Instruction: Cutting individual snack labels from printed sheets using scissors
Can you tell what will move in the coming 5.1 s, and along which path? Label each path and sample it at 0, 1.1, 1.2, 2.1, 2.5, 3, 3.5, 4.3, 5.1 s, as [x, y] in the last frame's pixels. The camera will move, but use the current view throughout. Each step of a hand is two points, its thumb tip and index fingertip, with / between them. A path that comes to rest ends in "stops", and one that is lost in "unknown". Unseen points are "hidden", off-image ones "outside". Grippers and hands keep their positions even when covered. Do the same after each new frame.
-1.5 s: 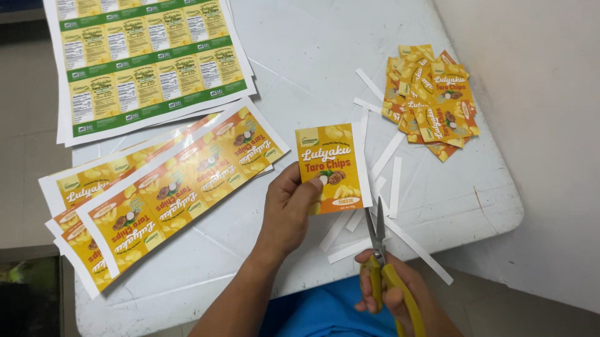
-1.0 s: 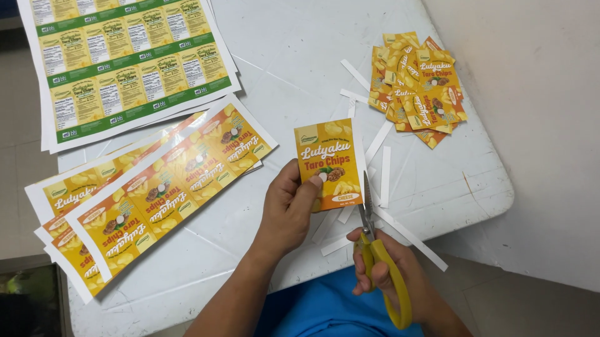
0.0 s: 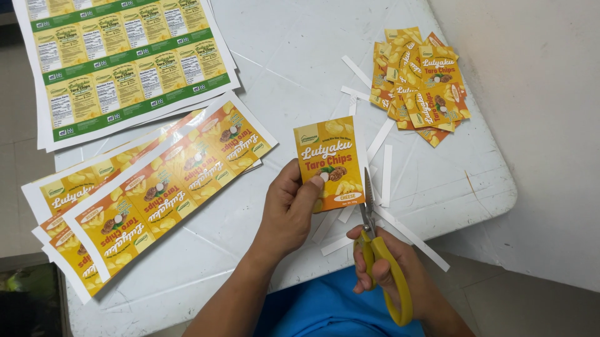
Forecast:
yellow-handled scissors: [373, 241] [372, 240] [374, 241] [372, 238] [376, 232] [376, 227] [382, 221] [382, 216] [420, 228]
single taro chips label: [330, 164] [328, 166] [330, 167] [331, 169] [337, 174] [338, 174] [341, 179] [343, 181] [340, 172]
left hand: [320, 177]/[330, 163] [330, 177]/[340, 169] [333, 179]/[345, 172] [333, 180]/[344, 174] [338, 184]/[350, 178] [340, 183]/[353, 181] [342, 189]/[353, 189] [345, 191]/[357, 190] [344, 183]/[350, 181]
right hand: [378, 265]/[346, 237] [369, 263]/[348, 237] [376, 264]/[349, 236] [366, 259]/[349, 235] [379, 257]/[352, 232] [371, 248]/[354, 239] [382, 244]/[366, 249] [378, 235]/[360, 229] [440, 245]/[392, 231]

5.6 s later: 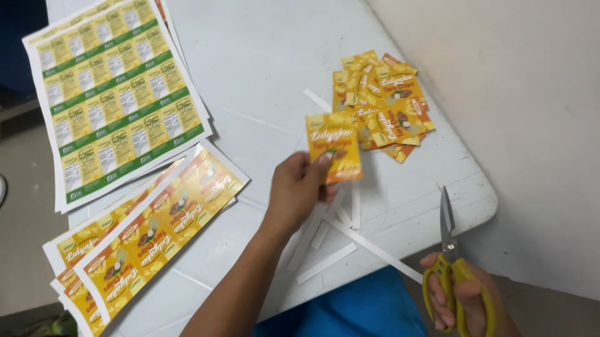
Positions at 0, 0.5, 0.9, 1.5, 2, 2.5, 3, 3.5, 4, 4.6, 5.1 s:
yellow-handled scissors: [452, 264] [486, 270] [486, 269] [404, 232] [402, 250] [388, 252] [338, 231] [361, 254] [400, 204] [381, 227] [373, 259]
single taro chips label: [334, 148] [411, 116] stops
strip of four taro chips labels: [164, 227] [164, 227] [164, 227] [186, 216] [166, 212] [162, 221] [200, 234] [250, 274] [290, 247] [239, 219] [238, 212]
left hand: [327, 154]/[314, 175] [341, 114]/[327, 106] [352, 133]/[343, 109] [207, 228]/[186, 204] [163, 246]/[124, 199] [119, 223]/[111, 203] [149, 266]/[160, 253] [171, 299]/[183, 288] unknown
right hand: [477, 285]/[427, 263] [504, 289]/[460, 270] [461, 280]/[463, 262] [383, 247]/[395, 231] [377, 268]/[404, 242] [364, 276]/[380, 243] [323, 264]/[327, 222] [336, 275]/[343, 237] [367, 224]/[382, 206] [374, 250]/[355, 217] [392, 295]/[363, 256]

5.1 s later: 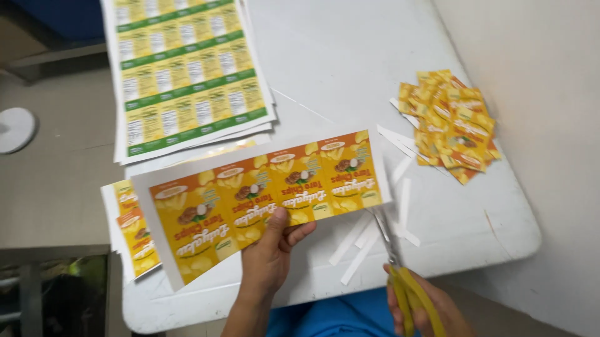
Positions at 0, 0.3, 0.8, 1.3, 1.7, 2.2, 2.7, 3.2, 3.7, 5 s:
yellow-handled scissors: [397, 271] [399, 262] [395, 257] stops
strip of four taro chips labels: [267, 197] [270, 196] [263, 207] [260, 211] [261, 212] [262, 212] [262, 213] [263, 213] [262, 213] [274, 221]
left hand: [280, 210]/[261, 188] [281, 211]/[264, 190] [277, 221]/[247, 196] [276, 228]/[250, 203] [276, 227]/[250, 203] [277, 227]/[252, 202] [277, 228]/[252, 203] [278, 228]/[253, 203] [277, 228]/[254, 203] [284, 239]/[265, 214]
right hand: [415, 311]/[385, 266] [427, 310]/[384, 254] [412, 298]/[375, 243] [417, 301]/[376, 244] [417, 301]/[376, 245] [418, 302]/[375, 246] [408, 297]/[374, 245] [397, 287]/[374, 248] [389, 290]/[375, 248] [395, 289]/[374, 260]

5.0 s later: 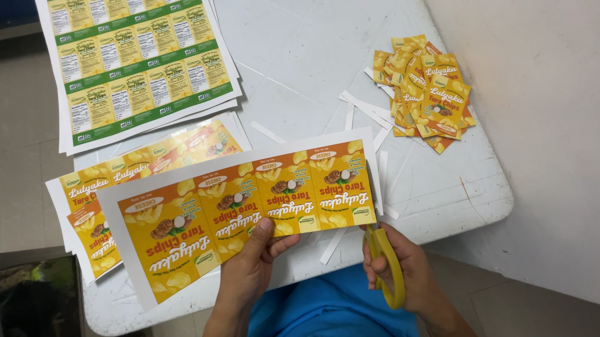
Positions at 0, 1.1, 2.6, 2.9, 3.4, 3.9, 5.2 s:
yellow-handled scissors: [376, 231] [385, 235] [352, 242] [361, 241] [349, 268] [345, 265] [344, 267]
strip of four taro chips labels: [255, 204] [258, 216] [195, 150] [237, 162] [221, 134] [244, 143] [246, 144]
left hand: [267, 221]/[246, 197] [269, 233]/[257, 209] [180, 174]/[149, 173] [214, 174]/[205, 172] [215, 167]/[186, 154] [238, 171]/[207, 156] [239, 171]/[208, 155]
right hand: [377, 261]/[357, 235] [381, 256]/[358, 234] [377, 252]/[334, 247] [390, 254]/[346, 248] [368, 310]/[332, 260] [360, 310]/[326, 252] [358, 312]/[324, 254]

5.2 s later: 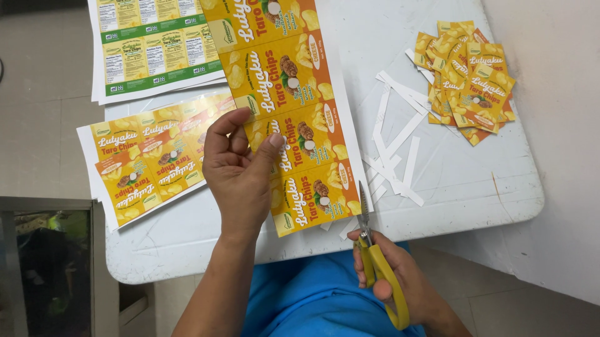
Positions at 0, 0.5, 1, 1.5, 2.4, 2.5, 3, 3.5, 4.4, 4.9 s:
strip of four taro chips labels: [288, 110] [287, 109] [287, 109] [287, 110] [284, 111] [284, 111] [299, 123] [300, 129] [299, 128] [307, 136]
left hand: [277, 137]/[248, 117] [278, 138]/[248, 118] [277, 138]/[248, 118] [277, 138]/[248, 119] [275, 140]/[245, 121] [275, 140]/[245, 122] [291, 157]/[262, 133] [294, 163]/[264, 142] [294, 163]/[264, 141] [298, 169]/[269, 147]
right hand: [388, 291]/[346, 236] [389, 292]/[347, 237] [388, 291]/[347, 238] [373, 285]/[347, 238] [360, 277]/[349, 241] [361, 278]/[350, 241] [383, 280]/[351, 251] [384, 278]/[359, 267] [372, 275]/[354, 257] [368, 272]/[359, 267]

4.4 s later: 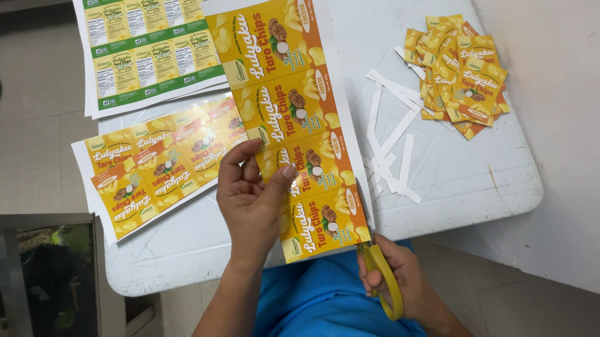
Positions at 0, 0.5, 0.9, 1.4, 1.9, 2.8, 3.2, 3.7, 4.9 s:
yellow-handled scissors: [372, 248] [378, 252] [382, 249] [382, 250] [385, 250] [382, 252] [381, 247] [384, 244] [386, 248]
strip of four taro chips labels: [294, 135] [302, 142] [310, 151] [311, 151] [316, 160] [314, 157] [317, 160] [325, 177] [331, 192]
left hand: [290, 170]/[260, 149] [295, 176]/[265, 155] [303, 185]/[275, 163] [305, 185]/[276, 163] [309, 193]/[281, 170] [305, 191]/[276, 168] [306, 167]/[299, 148] [313, 178]/[307, 163] [320, 192]/[313, 172]
right hand: [372, 279]/[354, 261] [368, 276]/[359, 270] [365, 270]/[354, 247] [363, 269]/[353, 248] [368, 273]/[358, 254] [362, 266]/[353, 249] [369, 268]/[359, 253] [362, 269]/[351, 230] [364, 266]/[353, 229]

